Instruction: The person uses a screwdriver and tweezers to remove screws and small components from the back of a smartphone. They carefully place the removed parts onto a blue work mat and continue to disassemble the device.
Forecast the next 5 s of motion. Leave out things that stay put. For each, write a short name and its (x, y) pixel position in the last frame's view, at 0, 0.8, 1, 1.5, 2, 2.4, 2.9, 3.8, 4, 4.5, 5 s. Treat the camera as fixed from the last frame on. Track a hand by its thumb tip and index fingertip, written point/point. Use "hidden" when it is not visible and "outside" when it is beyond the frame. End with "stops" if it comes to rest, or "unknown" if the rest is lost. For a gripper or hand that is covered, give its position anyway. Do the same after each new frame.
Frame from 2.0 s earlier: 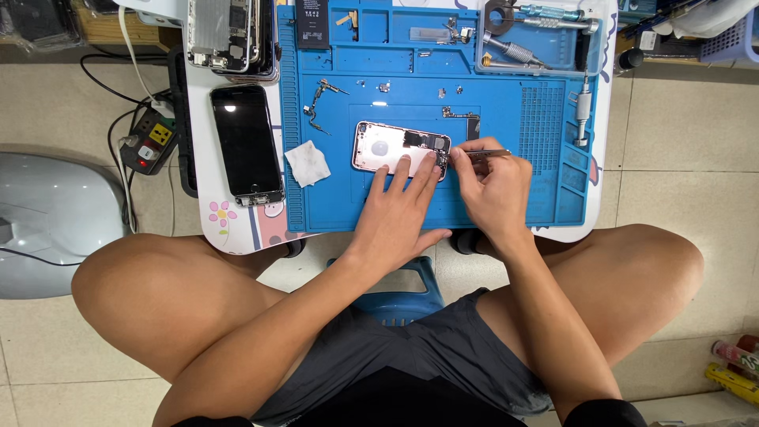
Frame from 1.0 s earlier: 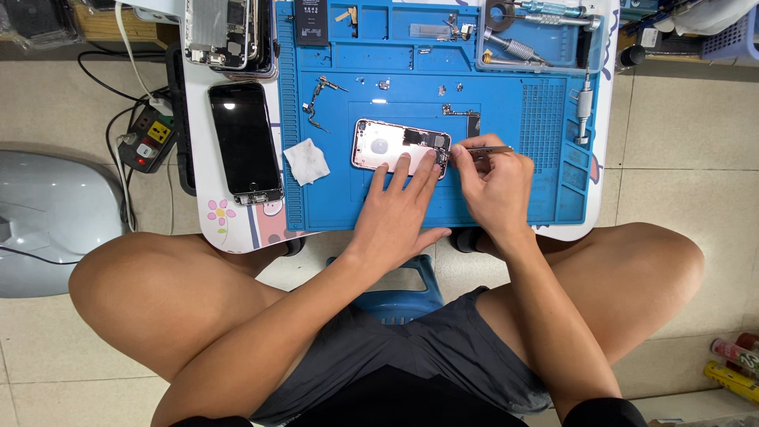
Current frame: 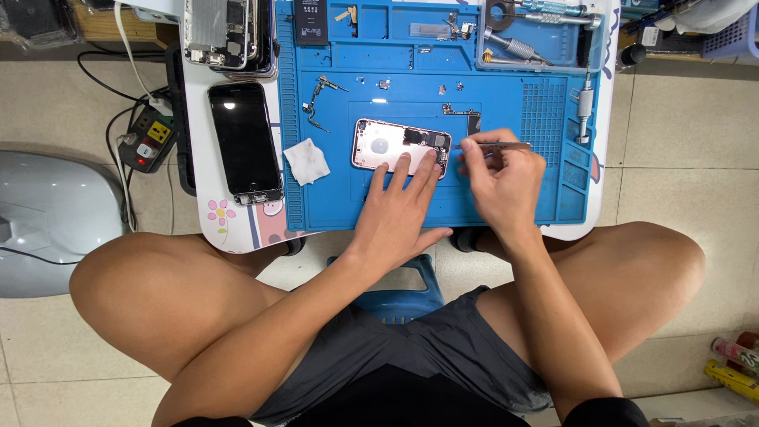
curved metal tweezers: (495, 146) (532, 121) stops
silver precision screwdriver: (586, 108) (586, 108) (584, 107) (575, 124) (489, 136) (469, 141) (465, 143) (457, 145) (455, 139) (441, 140) (440, 137)
right hand: (467, 141)/(467, 141) (573, 122)/(575, 107) (571, 120)/(588, 118) (579, 125)/(581, 123) (511, 123)/(498, 127) (476, 133)/(478, 136) (469, 135)/(472, 139) (441, 134)/(452, 129) (447, 129)/(448, 126) (445, 132)/(448, 134) (441, 130)/(446, 124)

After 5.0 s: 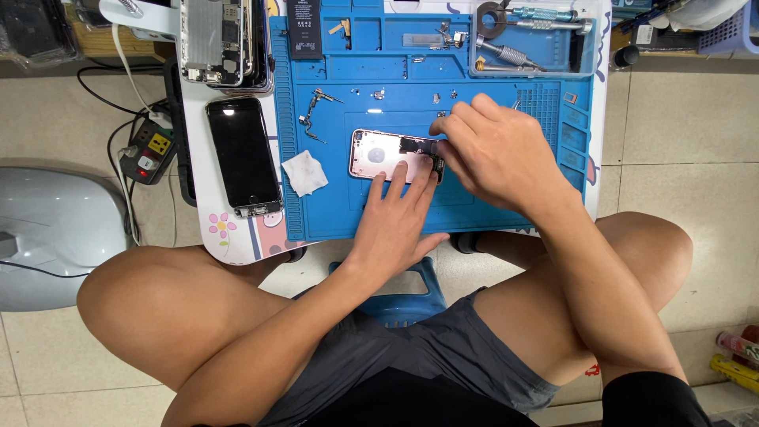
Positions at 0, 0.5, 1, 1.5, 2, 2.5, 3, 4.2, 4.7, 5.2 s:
silver precision screwdriver: (436, 147) (435, 149) (437, 146) (437, 147) (437, 147) (509, 132) (600, 117) (578, 104) stops
left hand: (447, 238)/(433, 176) (436, 225)/(425, 170) (430, 223)/(427, 179) (427, 222)/(426, 181) (425, 220)/(428, 179) (421, 218)/(425, 178) (428, 196)/(441, 162) (435, 212)/(440, 171) (428, 212)/(425, 178) (431, 205)/(429, 169)
right hand: (438, 139)/(443, 133) (444, 139)/(441, 136) (441, 141)/(442, 134) (437, 141)/(443, 137) (435, 142)/(440, 137) (516, 115)/(507, 112) (607, 126)/(609, 114) (570, 115)/(590, 99) (573, 120)/(596, 100) (623, 106)/(632, 92)

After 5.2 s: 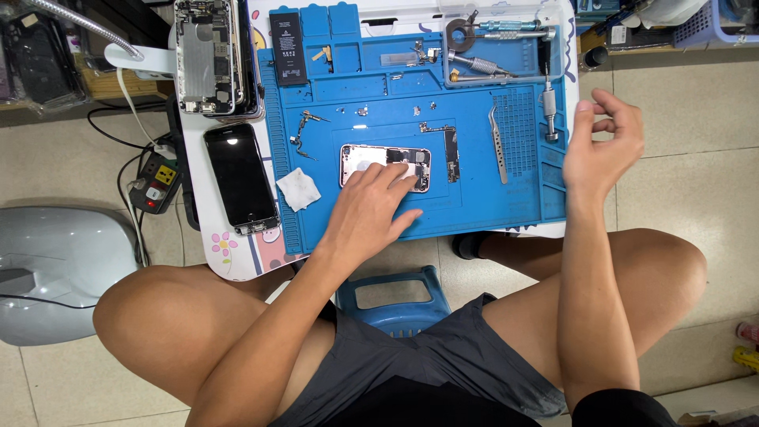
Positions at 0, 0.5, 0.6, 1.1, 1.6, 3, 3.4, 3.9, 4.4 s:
pink phone rear housing: (385, 168) (385, 168) (385, 168) (385, 168) (385, 168) (390, 174) (420, 155) (402, 228) (395, 237)
curved metal tweezers: (498, 145) (498, 145) (498, 145) (498, 145) (498, 145) (501, 159) (533, 182) (467, 192) (453, 199)
silver precision screwdriver: (549, 107) (550, 106) (556, 108) (560, 142) stops
left hand: (418, 211)/(414, 177) (412, 199)/(408, 170) (410, 199)/(406, 170) (410, 201)/(408, 172) (387, 179)/(390, 166) (408, 195)/(422, 149) (437, 181)/(438, 115) (415, 208)/(387, 161) (395, 199)/(388, 184)
right hand: (589, 104)/(595, 91) (546, 110)/(553, 102) (554, 115)/(560, 107) (558, 147)/(568, 135) (541, 135)/(540, 134) (526, 149)/(527, 135) (526, 151)/(517, 149) (429, 187)/(452, 178) (420, 200)/(443, 190)

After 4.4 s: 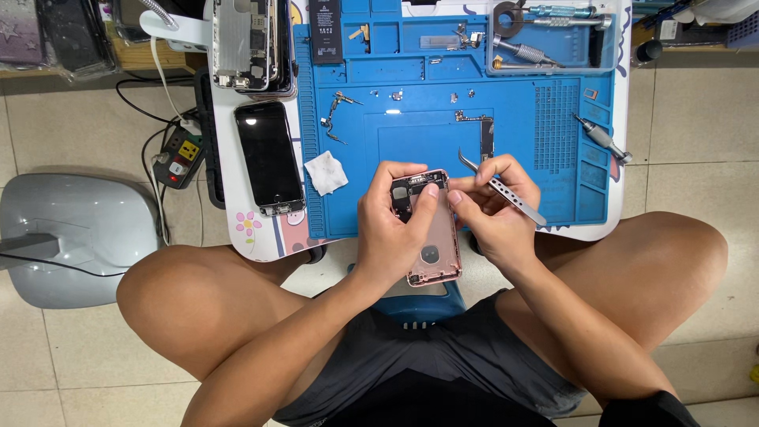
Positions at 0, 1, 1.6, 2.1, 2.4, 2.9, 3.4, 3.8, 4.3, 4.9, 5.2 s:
pink phone rear housing: (426, 228) (317, 166) (332, 175) (328, 170) (355, 167) (451, 201) (446, 195) stops
curved metal tweezers: (504, 192) (436, 189) (420, 198) (420, 197) (457, 175) (548, 164) (522, 172) (513, 169) (517, 170) (545, 209) (524, 215)
left hand: (431, 188)/(424, 172) (311, 111)/(293, 95) (335, 121)/(322, 107) (328, 116)/(291, 111) (353, 119)/(336, 92) (452, 172)/(449, 149) (448, 170)/(449, 146) (445, 171)/(446, 147) (457, 164)/(459, 167) (460, 173)/(463, 171) (464, 183)/(466, 179)
right hand: (454, 191)/(480, 182) (413, 188)/(409, 174) (397, 197)/(396, 193) (396, 198)/(396, 193) (435, 173)/(433, 170) (518, 156)/(526, 150) (495, 166)/(501, 161) (487, 164)/(490, 157) (486, 174)/(488, 166) (511, 186)/(512, 193) (504, 194)/(492, 204)

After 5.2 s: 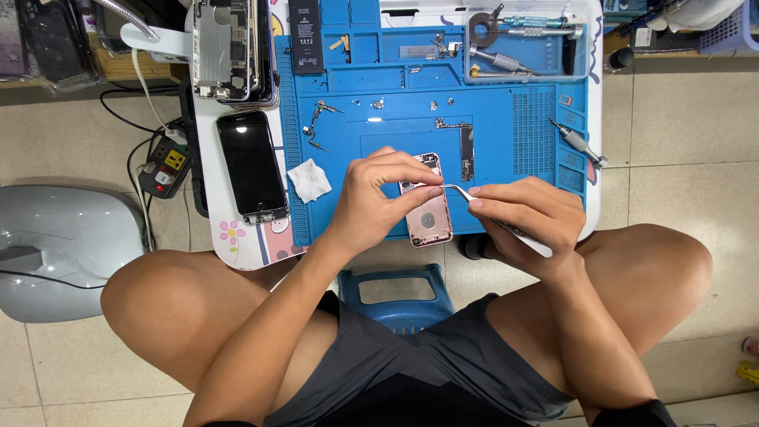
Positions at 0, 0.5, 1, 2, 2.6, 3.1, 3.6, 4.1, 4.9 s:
curved metal tweezers: (498, 218) (495, 222) (493, 220) (502, 188) (472, 190) (475, 186) (461, 192) (470, 190) (494, 190)
left hand: (440, 189)/(442, 185) (440, 189)/(443, 184) (440, 188)/(443, 184) (427, 182)/(430, 171) (428, 187)/(431, 170) (421, 175)/(421, 160) (391, 120)/(390, 125) (384, 115)/(386, 122) (395, 147)/(407, 150)
right hand: (479, 198)/(467, 208) (481, 200)/(466, 213) (478, 199)/(460, 211) (474, 180)/(476, 178) (454, 176)/(457, 176) (454, 173)/(458, 172) (441, 177)/(446, 180) (447, 173)/(452, 176) (459, 185)/(467, 178)

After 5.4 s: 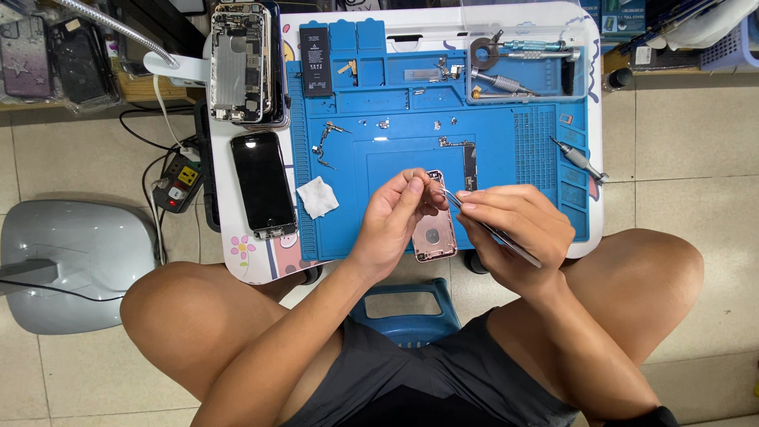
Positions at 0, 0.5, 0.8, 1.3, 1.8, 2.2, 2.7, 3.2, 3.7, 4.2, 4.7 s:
curved metal tweezers: (492, 229) (497, 219) (504, 207) (509, 204) (502, 197) (494, 195) (491, 194) (492, 196) (495, 202) (485, 221) (479, 236)
left hand: (417, 180)/(430, 182) (424, 185)/(437, 188) (431, 190)/(442, 191) (436, 192)/(447, 195) (432, 191)/(443, 194) (424, 186)/(435, 187) (425, 188)/(435, 190) (423, 189)/(433, 189) (425, 188)/(435, 188) (431, 191)/(441, 182) (438, 193)/(441, 189)
right hand: (457, 208)/(457, 213) (460, 204)/(464, 208) (468, 203)/(472, 199) (473, 201)/(478, 195) (472, 198)/(475, 188) (466, 195)/(468, 188) (467, 195)/(468, 186) (463, 196)/(466, 187) (462, 201)/(469, 191) (456, 201)/(454, 206) (452, 211)/(449, 218)

